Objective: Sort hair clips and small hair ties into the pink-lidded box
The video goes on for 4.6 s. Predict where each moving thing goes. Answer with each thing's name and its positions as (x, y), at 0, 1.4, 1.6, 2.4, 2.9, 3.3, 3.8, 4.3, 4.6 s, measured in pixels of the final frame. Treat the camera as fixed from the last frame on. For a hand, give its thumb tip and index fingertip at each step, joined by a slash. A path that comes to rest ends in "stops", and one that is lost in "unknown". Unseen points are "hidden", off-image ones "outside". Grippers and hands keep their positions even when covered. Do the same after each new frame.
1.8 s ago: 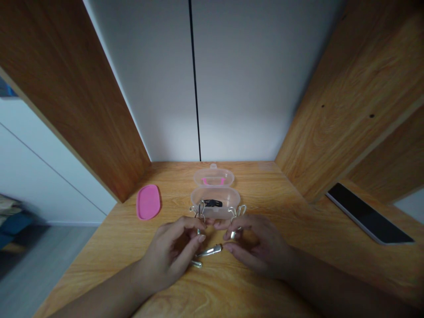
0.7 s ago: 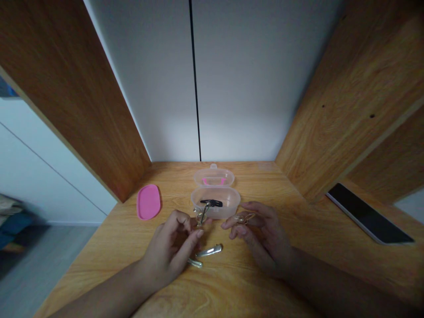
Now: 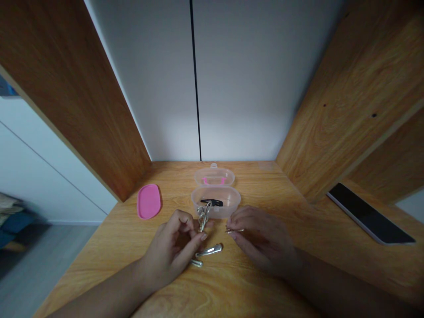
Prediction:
gold openwork hair clip: (203, 217) (214, 233) (215, 235) (214, 238) (214, 237) (214, 235) stops
gold openwork hair clip: (236, 231) (224, 228) (224, 229) (221, 235) (220, 233) (220, 233) stops
left hand: (199, 236)/(192, 235) (203, 238)/(215, 229) (205, 242)/(219, 232) (211, 249)/(214, 230) (208, 241)/(215, 227) (209, 246)/(215, 228) (209, 241)/(212, 219) stops
right hand: (233, 231)/(231, 230) (229, 233)/(227, 227) (228, 233)/(225, 215) (228, 238)/(227, 237) (226, 234)/(224, 231) (228, 232)/(224, 232) (228, 232)/(224, 228) stops

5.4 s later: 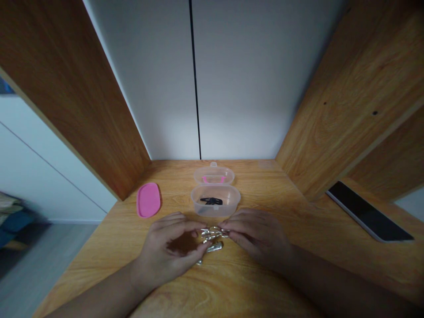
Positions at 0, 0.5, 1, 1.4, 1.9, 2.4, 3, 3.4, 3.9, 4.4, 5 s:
gold openwork hair clip: (213, 235) (212, 234) (210, 234) (211, 235) (213, 233) (214, 235) (225, 202) (225, 198) (210, 202) stops
gold openwork hair clip: (218, 231) (217, 230) (214, 231) (215, 231) (217, 231) (218, 232) (227, 200) (227, 195) (213, 202) stops
left hand: (209, 242)/(211, 230) (207, 240)/(208, 229) (204, 242)/(206, 231) (204, 241)/(208, 234) (205, 239)/(212, 228) (203, 239)/(210, 229) (193, 218)/(198, 212) (193, 219)/(198, 215) (192, 219)/(198, 218) (204, 256)/(205, 252) (199, 261)/(198, 253)
right hand: (228, 233)/(219, 228) (227, 231)/(220, 223) (227, 236)/(219, 232) (224, 239)/(219, 227) (228, 232)/(223, 225) (229, 236)/(223, 230) (240, 206)/(235, 203) (238, 201)/(233, 196) (236, 203)/(227, 197) (223, 242)/(215, 243) (221, 247)/(219, 244)

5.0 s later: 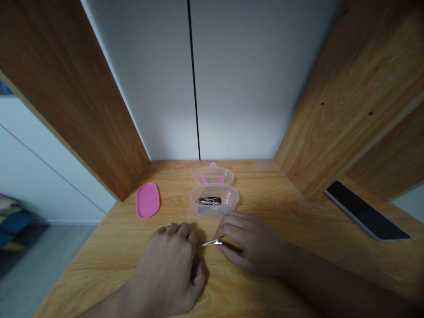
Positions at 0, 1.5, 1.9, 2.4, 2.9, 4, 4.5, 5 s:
straight metal alligator clip: hidden (214, 244) (215, 234) (213, 230) (223, 242) (224, 252) (211, 230) (211, 224)
straight metal alligator clip: (211, 243) (235, 249) (226, 243) (221, 234) (229, 241) (229, 252) (232, 239) (225, 229)
left hand: (198, 261)/(197, 253) (203, 266)/(214, 264) (213, 260)/(219, 259) (211, 245)/(204, 243) (211, 249)/(206, 246) (211, 251)/(217, 248) (209, 237)/(213, 240) (205, 239)/(206, 232)
right hand: (220, 247)/(218, 243) (238, 242)/(225, 242) (232, 243)/(220, 243) (229, 235)/(224, 232) (224, 253)/(214, 236) (219, 272)/(224, 250) (227, 243)/(227, 242) (227, 238)/(223, 241)

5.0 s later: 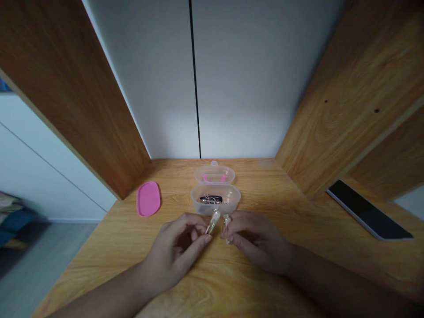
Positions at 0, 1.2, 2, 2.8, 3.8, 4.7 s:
straight metal alligator clip: (213, 223) (206, 223) (206, 219) (206, 218) (201, 202) (206, 202)
straight metal alligator clip: (227, 228) (228, 221) (223, 218) (224, 217) (225, 203) (222, 205)
left hand: (207, 238)/(208, 231) (210, 246)/(219, 246) (208, 241)/(216, 242) (208, 239)/(215, 240) (199, 218)/(203, 213) (198, 217)/(198, 208)
right hand: (228, 237)/(225, 240) (222, 245)/(220, 242) (221, 240)/(216, 237) (221, 239)/(218, 237) (226, 218)/(222, 219) (233, 217)/(227, 209)

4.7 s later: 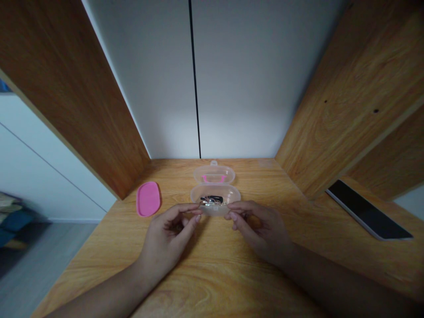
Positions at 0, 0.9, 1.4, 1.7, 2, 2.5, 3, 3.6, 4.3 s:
bunch of small hair ties: hidden hidden (181, 223) (182, 224) (183, 225) (186, 228) (190, 236) (196, 240) hidden
left hand: (198, 217)/(198, 208) (198, 221)/(206, 204) (172, 215)/(179, 207) (181, 225)/(183, 218) (183, 232)/(189, 225) (173, 221)/(188, 218) (179, 229)/(188, 231) (190, 244)/(198, 240) (208, 244)/(217, 245)
right hand: (233, 217)/(227, 209) (232, 224)/(217, 202) (238, 214)/(228, 201) (239, 214)/(228, 203) (239, 214)/(227, 203) (239, 214)/(228, 203) (239, 215)/(228, 203) (238, 215)/(227, 204) (239, 219)/(227, 211)

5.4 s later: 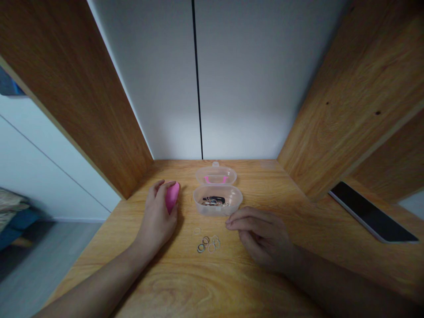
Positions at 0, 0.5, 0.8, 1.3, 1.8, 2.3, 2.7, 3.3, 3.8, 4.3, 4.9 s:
pink oval lid tray: (170, 197) (171, 191) (203, 212) (219, 193) (218, 194) (218, 195) (218, 195) (218, 196) (219, 195) (215, 201) (216, 200)
left hand: (175, 201)/(175, 184) (178, 198)/(169, 180) (197, 233)/(199, 219) (198, 224)/(199, 193) (200, 226)/(202, 192) (199, 228)/(203, 192) (200, 228)/(202, 192) (201, 228)/(202, 191) (202, 226)/(199, 189) (200, 216)/(196, 191) (200, 215)/(197, 190)
right hand: (242, 227)/(228, 231) (243, 224)/(230, 227) (236, 217)/(229, 212) (239, 203)/(235, 199) (234, 204)/(232, 201) (233, 206)/(232, 205) (235, 204)/(230, 201) (236, 210)/(232, 198) (236, 209)/(230, 196) (228, 216)/(228, 188) (227, 214)/(228, 189)

